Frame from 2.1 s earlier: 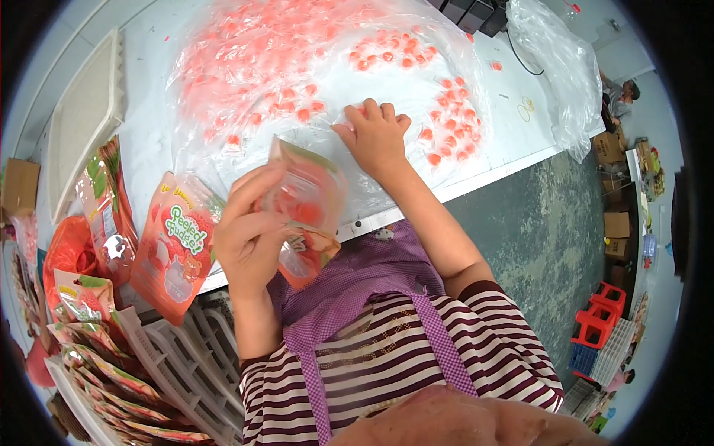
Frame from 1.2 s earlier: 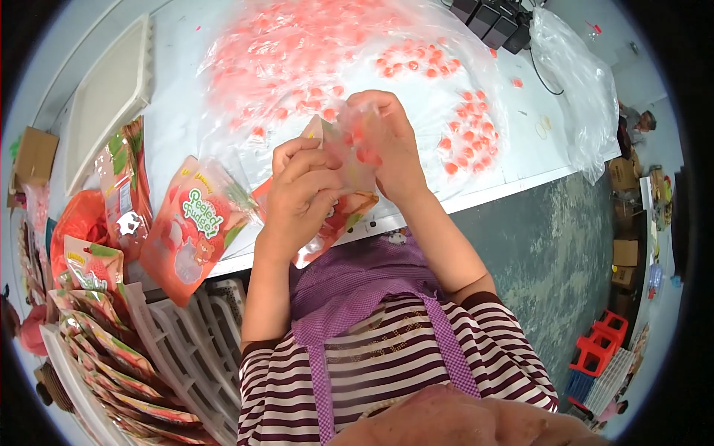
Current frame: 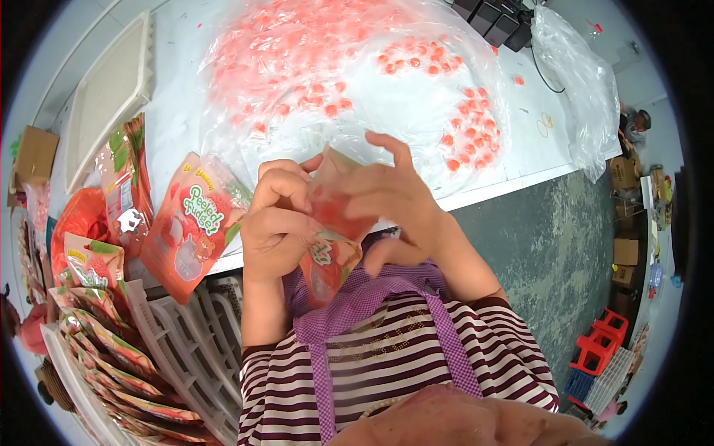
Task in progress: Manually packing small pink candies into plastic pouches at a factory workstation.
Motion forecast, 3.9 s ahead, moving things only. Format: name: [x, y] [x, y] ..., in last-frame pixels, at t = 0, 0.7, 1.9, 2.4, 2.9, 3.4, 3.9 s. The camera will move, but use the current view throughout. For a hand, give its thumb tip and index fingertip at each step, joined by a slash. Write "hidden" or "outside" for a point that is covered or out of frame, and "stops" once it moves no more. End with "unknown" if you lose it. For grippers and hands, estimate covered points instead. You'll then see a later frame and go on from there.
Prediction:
pink printed candy pouch: [335, 225] [352, 206] [330, 241] [321, 270] [329, 290] [332, 307] hidden
left hand: [334, 227]/[321, 227] [327, 261]/[303, 197] [297, 246]/[284, 229] [323, 283]/[310, 273] [322, 305]/[313, 294] [320, 339]/[288, 307] unknown
right hand: [355, 251]/[349, 223] [371, 241]/[359, 228] [379, 207]/[383, 206] [358, 244]/[351, 242] [346, 266]/[332, 269] [357, 261]/[348, 255] [352, 247]/[326, 216]

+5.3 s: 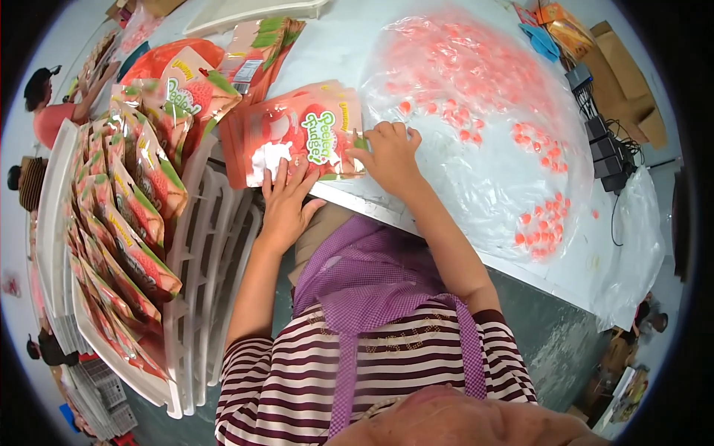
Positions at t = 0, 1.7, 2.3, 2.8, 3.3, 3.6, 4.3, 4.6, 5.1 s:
pink printed candy pouch: [301, 136] [393, 164] [424, 189] [417, 188] [416, 187] [417, 188] [415, 188] [419, 186] [459, 192]
handful of wrapped pink candies: [554, 210] [554, 210] [554, 210] [554, 210] [554, 210] [550, 212] [539, 217] [534, 219] [555, 227]
left hand: [319, 203]/[314, 172] [383, 207]/[405, 204] [427, 185]/[425, 181] [416, 173]/[415, 173] [414, 174]/[414, 172] [416, 175]/[414, 173] [413, 175]/[411, 173] [416, 176]/[416, 173] [472, 201]/[471, 188]
right hand: [349, 153]/[366, 140] [417, 201]/[433, 195] [493, 234]/[511, 231] [498, 243]/[512, 236] [511, 224]/[532, 214] [543, 201]/[553, 190] [523, 221]/[538, 205] [526, 220]/[536, 212] [547, 219]/[551, 217]

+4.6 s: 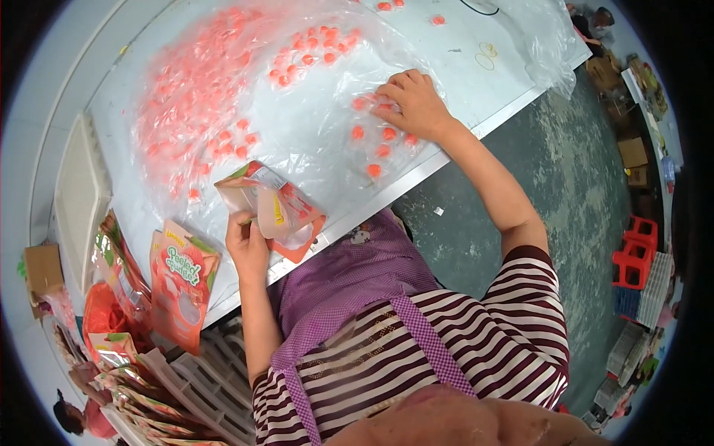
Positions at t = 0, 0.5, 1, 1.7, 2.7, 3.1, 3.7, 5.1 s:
pink printed candy pouch: [273, 210] [273, 207] [308, 190] [324, 190] [324, 198] [298, 244] [293, 261] [302, 244]
handful of wrapped pink candies: [385, 101] [411, 81] [425, 73] [371, 107] [330, 162] [305, 196] hidden hidden
handful of wrapped pink candies: [387, 134] [387, 134] [387, 134] [387, 134] [387, 134] [387, 134] [387, 134] [367, 133]
left hand: [255, 218]/[251, 217] [277, 212]/[261, 208] [319, 174]/[313, 159] [346, 160]/[345, 139] [341, 157]/[338, 149] [300, 218]/[290, 214] [287, 260]/[282, 249] [269, 266]/[270, 254]
right hand: [378, 113]/[380, 94] [394, 86]/[396, 80] [416, 51]/[418, 48] [366, 84]/[370, 77] [366, 133]/[348, 146] [327, 257]/[322, 233] [315, 332]/[309, 276] [362, 175]/[362, 131]

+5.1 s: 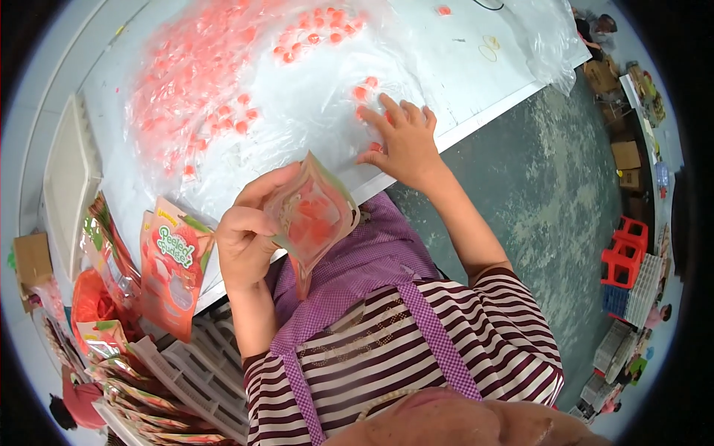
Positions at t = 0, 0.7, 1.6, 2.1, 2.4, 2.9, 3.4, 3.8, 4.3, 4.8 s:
pink printed candy pouch: [310, 217] [314, 222] [315, 177] [315, 155] [290, 158] [329, 159] [324, 171] [323, 176] [305, 207] [266, 197]
handful of wrapped pink candies: [375, 111] [365, 103] [373, 125] [398, 120] [415, 116] [465, 97] [345, 118] [339, 139] hidden hidden
right hand: [364, 155]/[367, 112] [352, 131]/[349, 91] [361, 133]/[359, 104] [363, 141]/[364, 134] [389, 114]/[397, 115] [499, 78]/[478, 79] [357, 97]/[343, 105] [346, 125]/[332, 121] [351, 237]/[300, 187] [392, 144]/[385, 131]

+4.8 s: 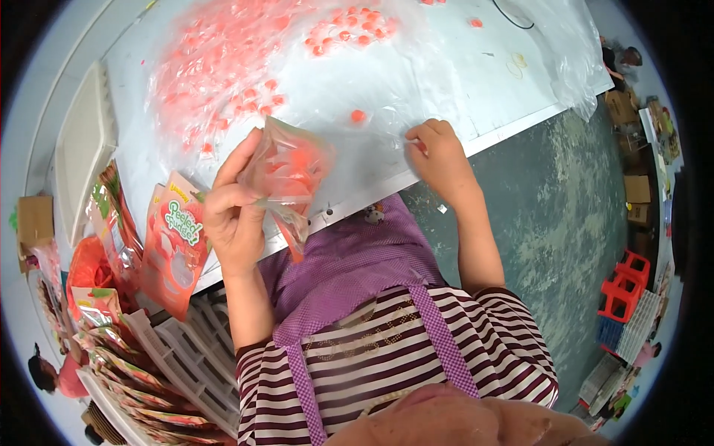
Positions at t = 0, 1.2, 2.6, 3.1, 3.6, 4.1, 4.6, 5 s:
pink printed candy pouch: [286, 181] [322, 232] [282, 207] [282, 235] [274, 261] [293, 249] [294, 247] [276, 241]
left hand: [261, 194]/[251, 190] [316, 223]/[312, 226] [267, 237]/[253, 227] [276, 267]/[252, 242] [280, 277]/[256, 270] [293, 273]/[285, 255] [294, 265]/[283, 246] [274, 252]/[257, 241]
right hand: [413, 146]/[407, 133] [361, 289]/[324, 219] [333, 178]/[340, 173] [325, 196]/[328, 185] [305, 260]/[295, 216] [326, 228]/[314, 239] [322, 221]/[304, 228] [295, 218]/[276, 226]

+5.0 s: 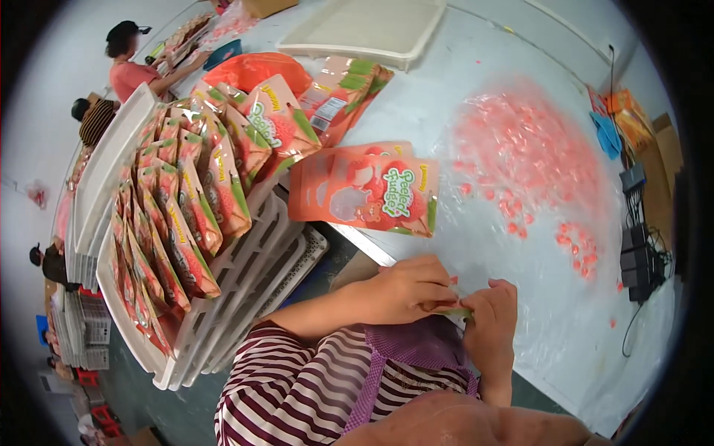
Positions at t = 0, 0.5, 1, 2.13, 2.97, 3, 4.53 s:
pink printed candy pouch: [453, 306] [445, 312] [425, 324] [365, 325] [197, 296] [138, 299] hidden
left hand: [439, 305]/[455, 295] [436, 304]/[442, 294] [416, 323]/[422, 310] [345, 335]/[346, 329] [171, 345]/[183, 318] [136, 350]/[141, 323] [105, 262]/[112, 251]
right hand: [471, 309]/[467, 302] [465, 301]/[458, 295] [447, 311]/[442, 309] [403, 316]/[406, 314] [396, 226]/[385, 209] [392, 226]/[381, 211] [389, 257]/[383, 248]

